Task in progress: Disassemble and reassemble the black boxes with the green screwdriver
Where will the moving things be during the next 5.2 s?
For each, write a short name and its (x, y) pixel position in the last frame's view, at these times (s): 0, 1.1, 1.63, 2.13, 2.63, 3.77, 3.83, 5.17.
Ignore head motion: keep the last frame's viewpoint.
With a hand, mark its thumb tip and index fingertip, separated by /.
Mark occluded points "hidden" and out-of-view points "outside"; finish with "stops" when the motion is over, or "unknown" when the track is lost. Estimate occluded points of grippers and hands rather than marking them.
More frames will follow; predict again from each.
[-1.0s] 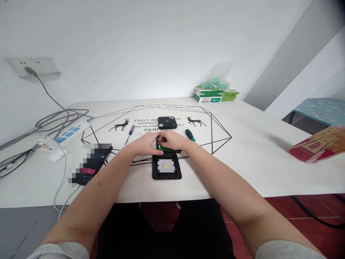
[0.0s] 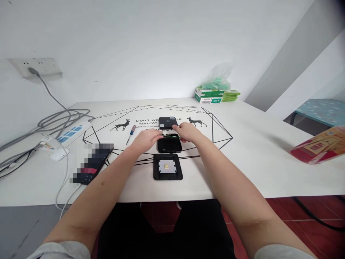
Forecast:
green circuit board: (170, 136) (177, 130) (178, 137) (185, 139) stops
black box open shell: (169, 145) (157, 137) (157, 138) (158, 138) (151, 135) stops
black box cover with metal plate: (168, 167) (168, 167) (168, 167) (168, 167) (168, 166) (165, 156) (165, 156) hidden
green-handled screwdriver: (191, 136) (191, 136) (191, 134) (191, 132) (190, 130) (167, 134) (167, 134) (156, 135)
left hand: (161, 136)/(163, 135) (150, 140)/(149, 135) (155, 147)/(152, 134) (157, 145)/(151, 132) (165, 176)/(161, 164) (161, 166)/(162, 143) (162, 166)/(163, 144) unknown
right hand: (172, 127)/(176, 134) (184, 122)/(182, 120) (182, 132)/(182, 131) (184, 129)/(186, 128) (189, 134)/(189, 130) (155, 132)/(158, 122) stops

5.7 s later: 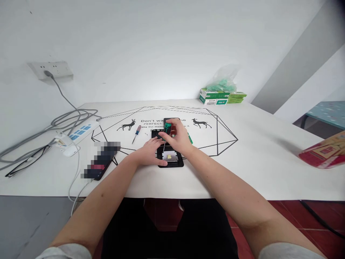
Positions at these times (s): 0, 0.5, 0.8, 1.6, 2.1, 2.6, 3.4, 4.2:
right hand: (159, 133)/(165, 123) (157, 135)/(162, 124) (164, 127)/(162, 123) (167, 123)/(167, 125) (165, 125)/(168, 121) (169, 122)/(163, 124) (167, 125)/(161, 123) (160, 131)/(165, 123)

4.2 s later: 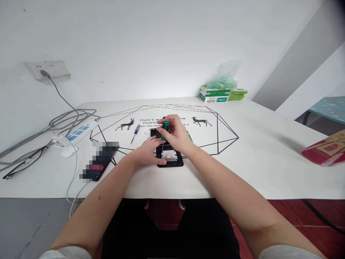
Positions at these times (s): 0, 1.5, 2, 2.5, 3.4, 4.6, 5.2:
right hand: (158, 130)/(163, 122) (167, 127)/(161, 121) (164, 128)/(160, 123) (165, 128)/(160, 119) (162, 128)/(161, 118) (162, 131)/(163, 120) (160, 135)/(159, 125)

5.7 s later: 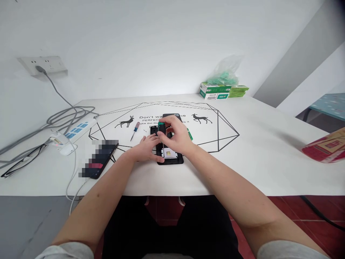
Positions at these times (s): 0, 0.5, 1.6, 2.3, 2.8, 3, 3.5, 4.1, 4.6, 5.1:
green-handled screwdriver: (162, 132) (161, 132) (161, 132) (161, 133) (163, 134) (164, 137) (164, 140) (164, 137) (164, 139) (164, 135)
right hand: (160, 132)/(158, 123) (160, 133)/(157, 124) (159, 133)/(157, 124) (159, 134)/(157, 125) (156, 135)/(160, 127) (158, 131)/(164, 127) (167, 129)/(161, 131) (167, 126)/(163, 126) (167, 128)/(163, 130) (165, 124)/(161, 124)

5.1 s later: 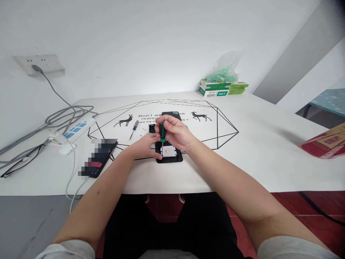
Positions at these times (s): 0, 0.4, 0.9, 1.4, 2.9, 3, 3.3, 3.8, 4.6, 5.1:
right hand: (163, 122)/(159, 123) (162, 123)/(160, 122) (162, 123)/(159, 122) (160, 126)/(160, 123) (158, 127)/(160, 124) (157, 130)/(161, 123) (163, 123)/(158, 120) (162, 121)/(159, 124) (162, 126)/(156, 121) (154, 131)/(158, 120)

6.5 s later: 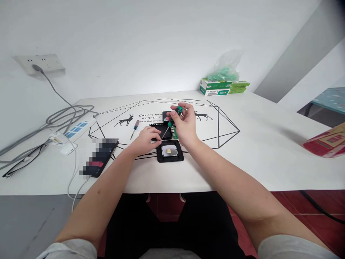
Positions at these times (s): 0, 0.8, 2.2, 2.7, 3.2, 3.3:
left hand: (160, 142)/(160, 144) (161, 144)/(160, 139) (163, 159)/(159, 149) stops

